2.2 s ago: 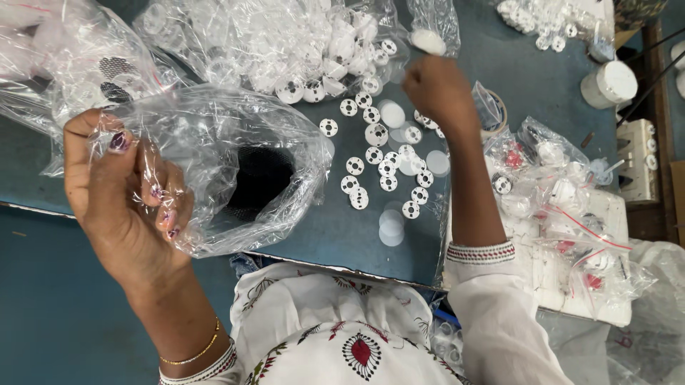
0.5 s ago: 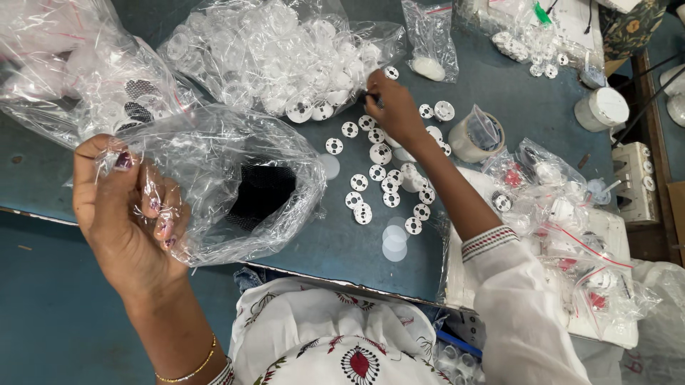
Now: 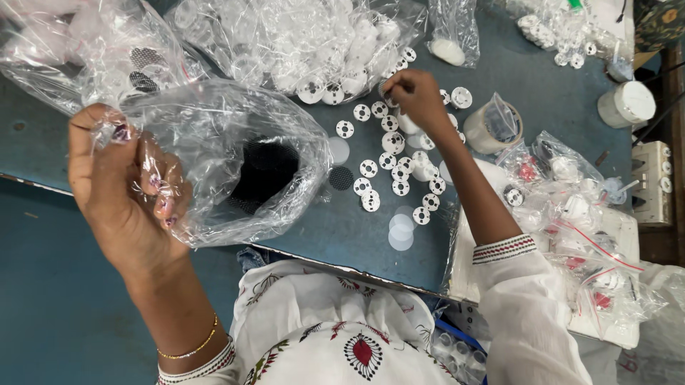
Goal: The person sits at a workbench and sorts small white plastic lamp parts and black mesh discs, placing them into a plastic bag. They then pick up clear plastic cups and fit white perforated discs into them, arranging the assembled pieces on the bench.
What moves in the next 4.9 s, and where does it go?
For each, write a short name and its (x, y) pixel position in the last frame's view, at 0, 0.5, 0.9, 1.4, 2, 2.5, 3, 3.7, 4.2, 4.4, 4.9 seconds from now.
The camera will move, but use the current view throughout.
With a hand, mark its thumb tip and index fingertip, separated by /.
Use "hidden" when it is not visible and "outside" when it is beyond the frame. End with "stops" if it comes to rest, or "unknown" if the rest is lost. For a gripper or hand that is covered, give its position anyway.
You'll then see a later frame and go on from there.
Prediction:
clear plastic bag of black mesh discs: (225, 163) (228, 163) (227, 163) (223, 163) (218, 166) (220, 169) (194, 160) (195, 162) (215, 169) stops
black mesh disc: hidden hidden hidden hidden hidden (377, 111) (377, 111) (377, 111) (373, 115) (373, 113) (356, 157)
left hand: (124, 135)/(120, 130) (131, 127)/(127, 124) (130, 131)/(126, 129) (122, 134)/(114, 123) (117, 138)/(111, 134) (115, 149)/(104, 131) (77, 171)/(101, 198) (74, 155)/(100, 183) (105, 142)/(103, 143) (106, 141)/(101, 143) (108, 141)/(106, 138)
right hand: (392, 86)/(386, 86) (389, 95)/(389, 92) (369, 72)/(369, 73) (350, 81)/(357, 57) (400, 103)/(402, 97) (401, 114)/(420, 108) (393, 111)/(403, 111) (372, 117)/(378, 98) (374, 121)/(372, 101) (374, 123)/(369, 102) (358, 173)/(344, 154)

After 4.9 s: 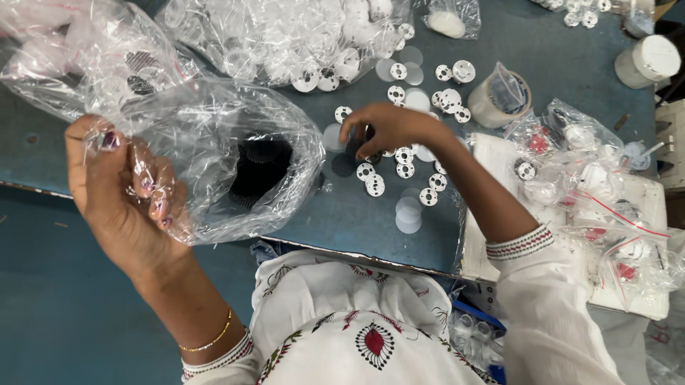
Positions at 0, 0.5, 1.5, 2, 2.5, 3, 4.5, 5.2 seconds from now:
clear plastic bag of black mesh discs: (219, 160) (222, 161) (271, 156) (310, 106) hidden hidden hidden outside
black mesh disc: (356, 139) (346, 154) hidden hidden hidden hidden hidden hidden
left hand: (108, 140)/(107, 137) (117, 139)/(115, 140) (193, 124)/(177, 108) outside/(93, 11) outside/(111, 5) outside/(135, 11) outside (395, 68)/(390, 38)
right hand: (363, 157)/(347, 139) (349, 170)/(344, 148) (265, 178)/(254, 136) (429, 15)/outside outside (538, 22)/(527, 22) (456, 81)/(456, 67) (402, 87)/(405, 54)

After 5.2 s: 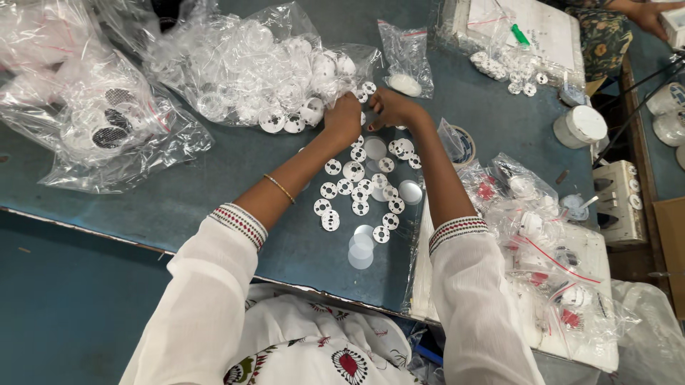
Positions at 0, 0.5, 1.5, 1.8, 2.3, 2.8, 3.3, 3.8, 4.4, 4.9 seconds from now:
stack of translucent white discs: hidden (382, 118) (372, 154) (376, 148) (405, 122) (399, 121) (393, 125) (389, 119) (367, 117) (332, 148)
left hand: (355, 118)/(350, 93) (357, 110)/(355, 100) (364, 116)/(358, 99) (362, 137)/(354, 115) (365, 128)/(366, 109) (360, 130)/(365, 111) (359, 140)/(362, 121) (378, 124)/(382, 121) (367, 77)/(376, 99) (348, 117)/(335, 128)
right hand: (360, 134)/(363, 107) (372, 127)/(369, 110) (372, 172)/(377, 139) (373, 163)/(370, 143) (402, 125)/(401, 111) (395, 120)/(396, 107) (387, 126)/(392, 111) (386, 115)/(388, 101) (359, 124)/(363, 95) (410, 204)/(416, 180)

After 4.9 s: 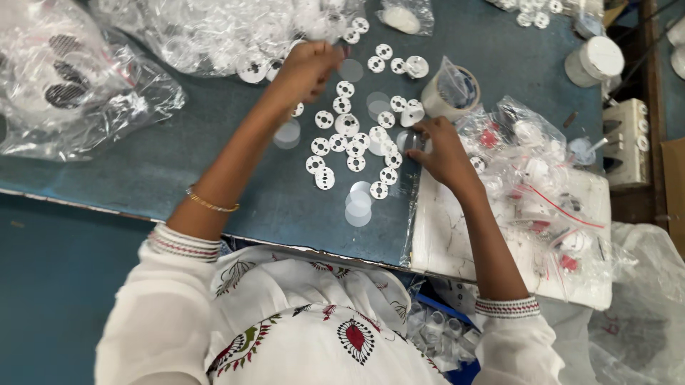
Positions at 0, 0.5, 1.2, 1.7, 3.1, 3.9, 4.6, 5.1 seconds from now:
stack of translucent white discs: (324, 96) (289, 131) (291, 132) (288, 138) (340, 92) (364, 112) (387, 130) (337, 97)
translucent white disc: (358, 215) (358, 215) (359, 214) (361, 219) (363, 222) (369, 231) (393, 192) (345, 65)
translucent white disc: (410, 142) (412, 141) (360, 203) hidden hidden hidden hidden hidden
left hand: (340, 58)/(325, 72) (296, 146)/(279, 116) (294, 145)/(283, 112) (293, 152)/(280, 123) (337, 59)/(348, 70) (379, 144)/(377, 123) (386, 125)/(381, 125) (328, 57)/(346, 80)
right hand: (409, 155)/(415, 129) (410, 154)/(416, 129) (363, 228)/(362, 195) (361, 237)/(364, 204) (361, 163)/(371, 127) (364, 245)/(375, 216) (403, 194)/(405, 192) (346, 84)/(359, 67)

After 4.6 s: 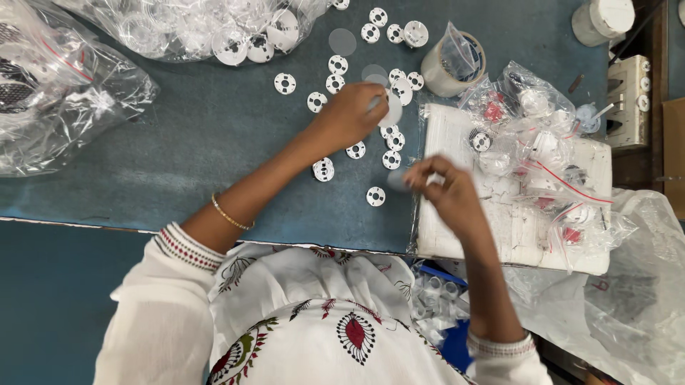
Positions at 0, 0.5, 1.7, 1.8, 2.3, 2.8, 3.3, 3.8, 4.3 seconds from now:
large bag of clear plastic cups: (209, 24) (209, 24) outside outside outside outside outside outside outside
stack of translucent white discs: (387, 109) (332, 76) (282, 45) (279, 43) (275, 34) (278, 32) (278, 32) (280, 33) (298, 47)
translucent white disc: (400, 180) (344, 45) hidden hidden hidden hidden hidden hidden hidden
left hand: (386, 104)/(381, 104) (320, 29)/(341, 56) outside/(301, 6) outside/(289, 11) outside outside outside outside outside/(323, 6)
right hand: (408, 179)/(410, 177) (342, 63)/(357, 42) outside outside (299, 1)/outside outside outside outside outside

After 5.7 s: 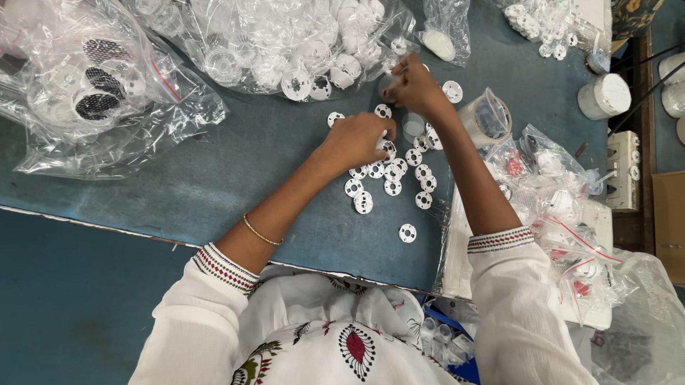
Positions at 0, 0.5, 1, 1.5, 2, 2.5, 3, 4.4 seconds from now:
stack of translucent white discs: hidden hidden hidden hidden (369, 117) (363, 96) (406, 121) (425, 118)
small zip bag of white discs: (444, 32) (444, 32) (444, 32) (444, 32) (444, 32) (444, 32) (444, 32) (490, 24)
white perforated round part: (385, 149) (372, 130) (361, 119) (366, 112) hidden hidden hidden (355, 129)
left hand: (386, 158)/(390, 138) (376, 140)/(369, 118) (368, 132)/(360, 107) (386, 115)/(377, 109) (365, 70)/(391, 87) (362, 73)/(372, 63) (405, 92)/(410, 100) outside
right hand: (384, 91)/(393, 69) (425, 126)/(421, 113) (407, 151)/(421, 105) (408, 143)/(419, 123) (372, 115)/(376, 100) (372, 102)/(386, 68) (413, 124)/(416, 98) (429, 111)/(424, 104)

